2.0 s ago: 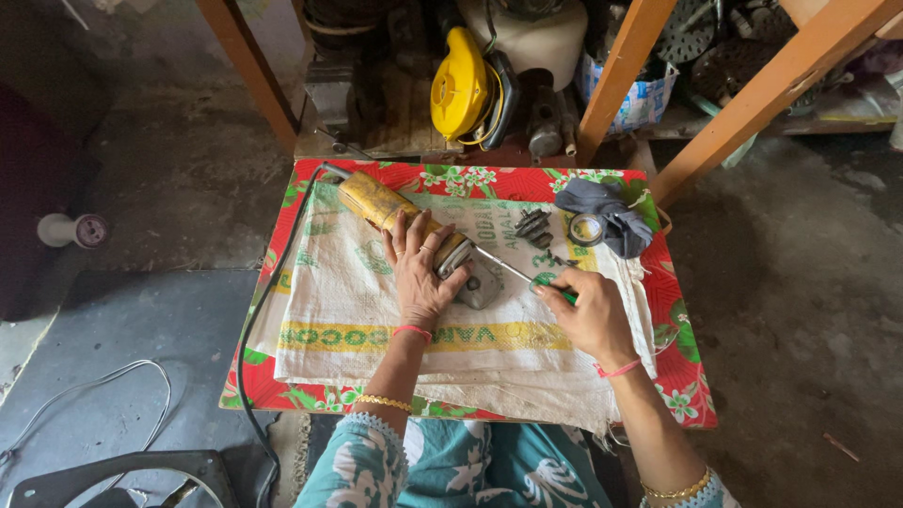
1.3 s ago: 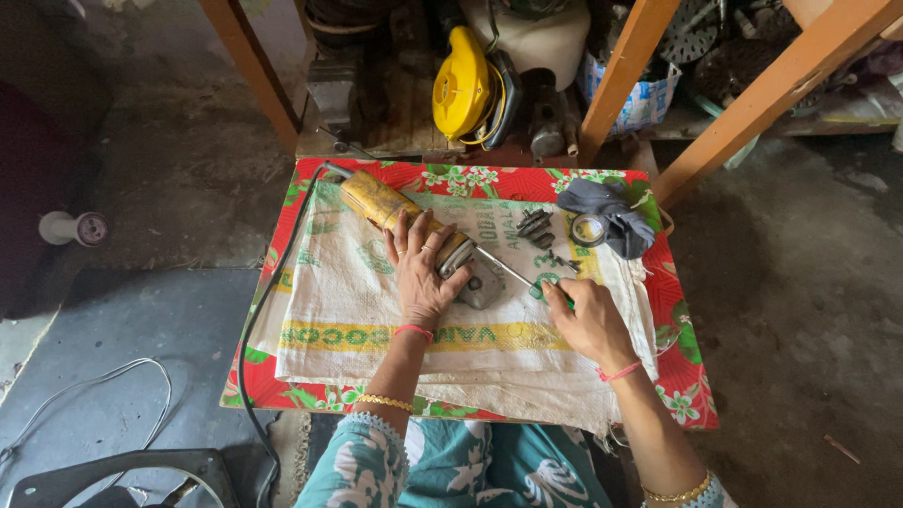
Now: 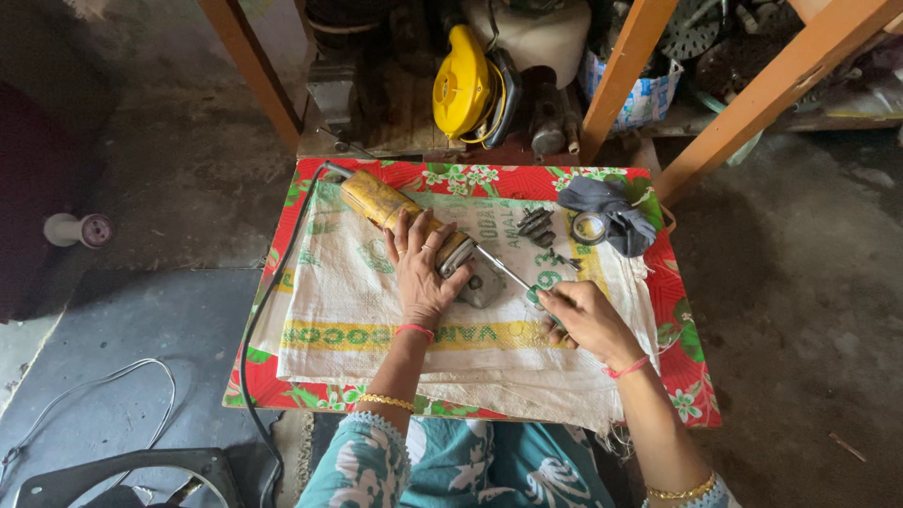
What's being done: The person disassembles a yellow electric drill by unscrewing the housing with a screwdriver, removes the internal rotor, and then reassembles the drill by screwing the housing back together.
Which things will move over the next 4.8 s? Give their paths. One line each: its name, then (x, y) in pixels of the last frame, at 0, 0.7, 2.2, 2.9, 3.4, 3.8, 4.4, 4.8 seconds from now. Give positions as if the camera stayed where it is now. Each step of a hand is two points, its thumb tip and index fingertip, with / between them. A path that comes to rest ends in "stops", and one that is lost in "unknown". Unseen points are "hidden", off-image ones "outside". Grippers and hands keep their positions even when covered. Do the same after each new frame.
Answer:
right hand: (542, 298)/(547, 318) (534, 294)/(555, 298) (533, 295)/(554, 286) (531, 296)/(555, 282) (540, 298)/(555, 282) (542, 289)/(552, 290) (527, 301)/(546, 289) (526, 306)/(543, 287)

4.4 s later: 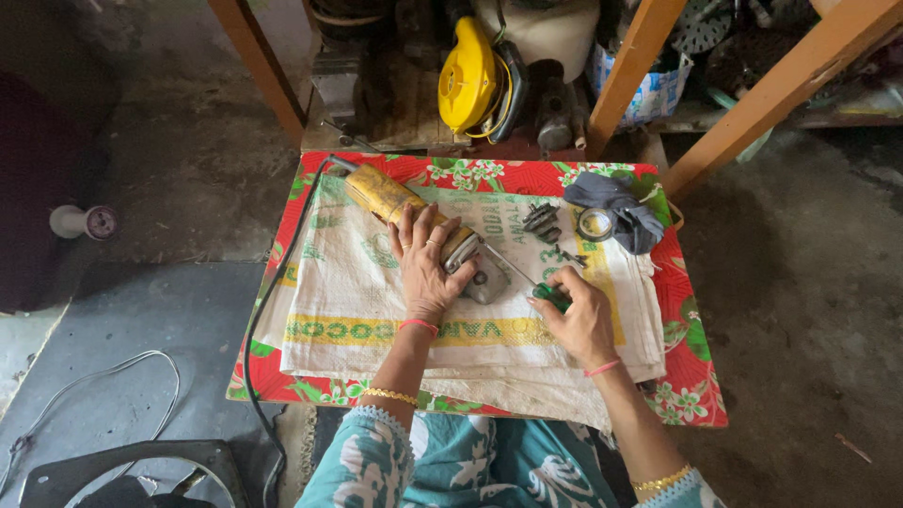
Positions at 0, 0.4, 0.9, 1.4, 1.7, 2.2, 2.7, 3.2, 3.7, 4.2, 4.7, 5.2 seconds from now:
green-handled screwdriver: (535, 285) (535, 286) (541, 284) (555, 264) (555, 265) (555, 266) (556, 263) (559, 263) (530, 256) (535, 277) (541, 297) (541, 297)
left hand: (479, 262)/(459, 221) (478, 260)/(457, 221) (480, 261)/(459, 221) (479, 261)/(458, 220) (479, 261)/(458, 220) (479, 260)/(458, 220) (477, 261)/(476, 229) (485, 249)/(484, 236) (485, 247)/(486, 240) (485, 246)/(486, 232) (487, 247)/(482, 244) (491, 238)/(486, 244)
right hand: (531, 298)/(550, 285) (530, 302)/(547, 284) (552, 306)/(566, 289) (599, 267)/(612, 265) (602, 271)/(611, 269) (610, 270)/(609, 274) (593, 274)/(607, 270) (609, 271)/(620, 264) (551, 271)/(562, 271) (494, 236)/(494, 228) (497, 244)/(493, 234) (492, 245)/(497, 234)

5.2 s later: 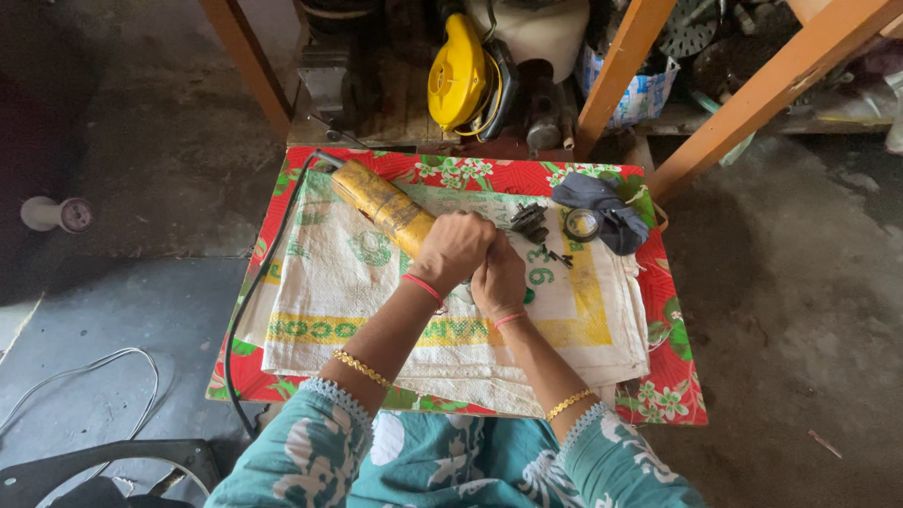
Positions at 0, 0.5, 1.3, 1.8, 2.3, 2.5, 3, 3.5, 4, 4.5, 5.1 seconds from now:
small dark housing screw: hidden hidden hidden hidden hidden hidden (376, 260) (371, 264) (366, 268) (360, 273) (360, 273)
left hand: (479, 237)/(474, 243) (470, 249)/(463, 252) (467, 246)/(461, 245) (468, 256)/(464, 248) (470, 267)/(470, 254) (472, 265)/(475, 248) (382, 257)/(374, 257) (369, 268)/(365, 268) (458, 301)/(425, 223) (477, 260)/(457, 218) (475, 255)/(455, 215)
right hand: (480, 243)/(485, 233) (468, 246)/(475, 231) (474, 250)/(475, 233) (457, 256)/(470, 235) (453, 261)/(476, 234) (459, 258)/(477, 235) (481, 248)/(482, 230) (484, 246)/(483, 231) (507, 301)/(509, 272) (539, 313)/(547, 306) (535, 312)/(538, 310)

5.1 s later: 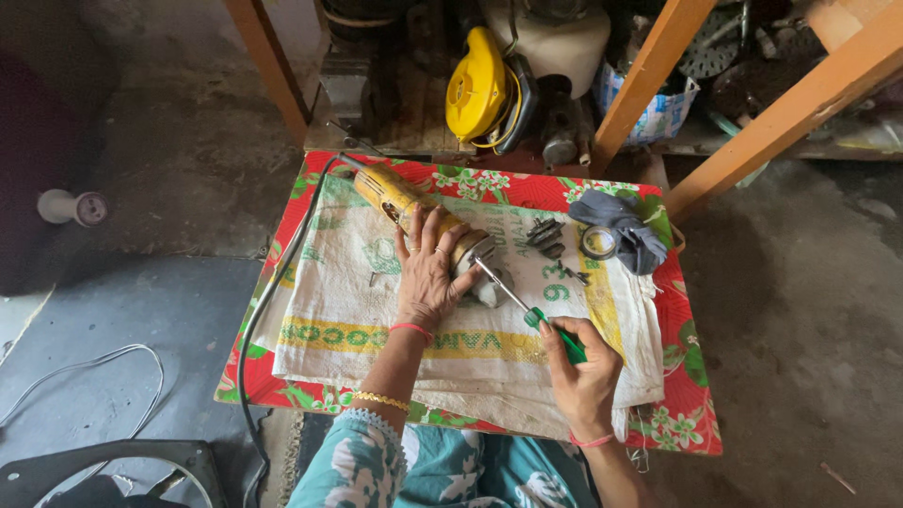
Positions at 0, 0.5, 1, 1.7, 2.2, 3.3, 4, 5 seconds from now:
green-handled screwdriver: (532, 315) (528, 316) (527, 315) (518, 316) (506, 326) (513, 302) (518, 314) (525, 307)
left hand: (486, 266)/(467, 226) (485, 267)/(465, 226) (482, 268)/(466, 227) (482, 268)/(461, 226) (485, 277)/(456, 227) (446, 301)/(476, 220) (446, 303)/(472, 222) (440, 297)/(466, 222)
right hand: (545, 327)/(548, 325) (540, 329)/(543, 327) (535, 329)/(529, 322) (523, 333)/(521, 314) (513, 343)/(513, 319) (527, 332)/(520, 302) (523, 325)/(517, 321) (550, 319)/(537, 312)

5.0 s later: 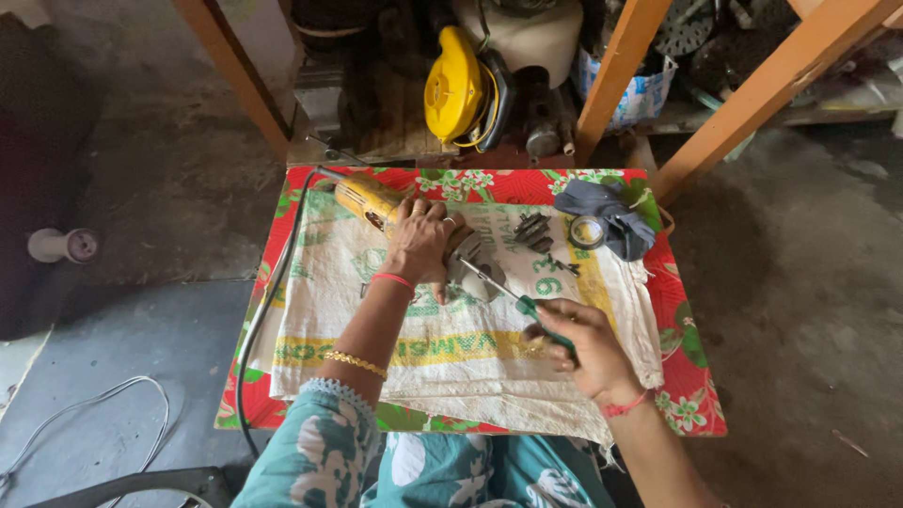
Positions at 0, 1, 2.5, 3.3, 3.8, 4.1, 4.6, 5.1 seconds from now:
green-handled screwdriver: (522, 302) (527, 303) (515, 284) (516, 298) (515, 292) (517, 310) (525, 298) (515, 305)
left hand: (438, 299)/(457, 222) (437, 297)/(462, 225) (437, 286)/(466, 216) (435, 286)/(461, 220) (434, 290)/(458, 223) (435, 290)/(458, 222) (437, 265)/(454, 226) (435, 266)/(457, 219)
right hand: (548, 312)/(535, 306) (533, 310)/(534, 325) (537, 314)/(526, 283) (523, 309)/(526, 311) (536, 321)/(525, 292) (530, 320)/(522, 311) (532, 313)/(529, 291) (525, 322)/(522, 297)

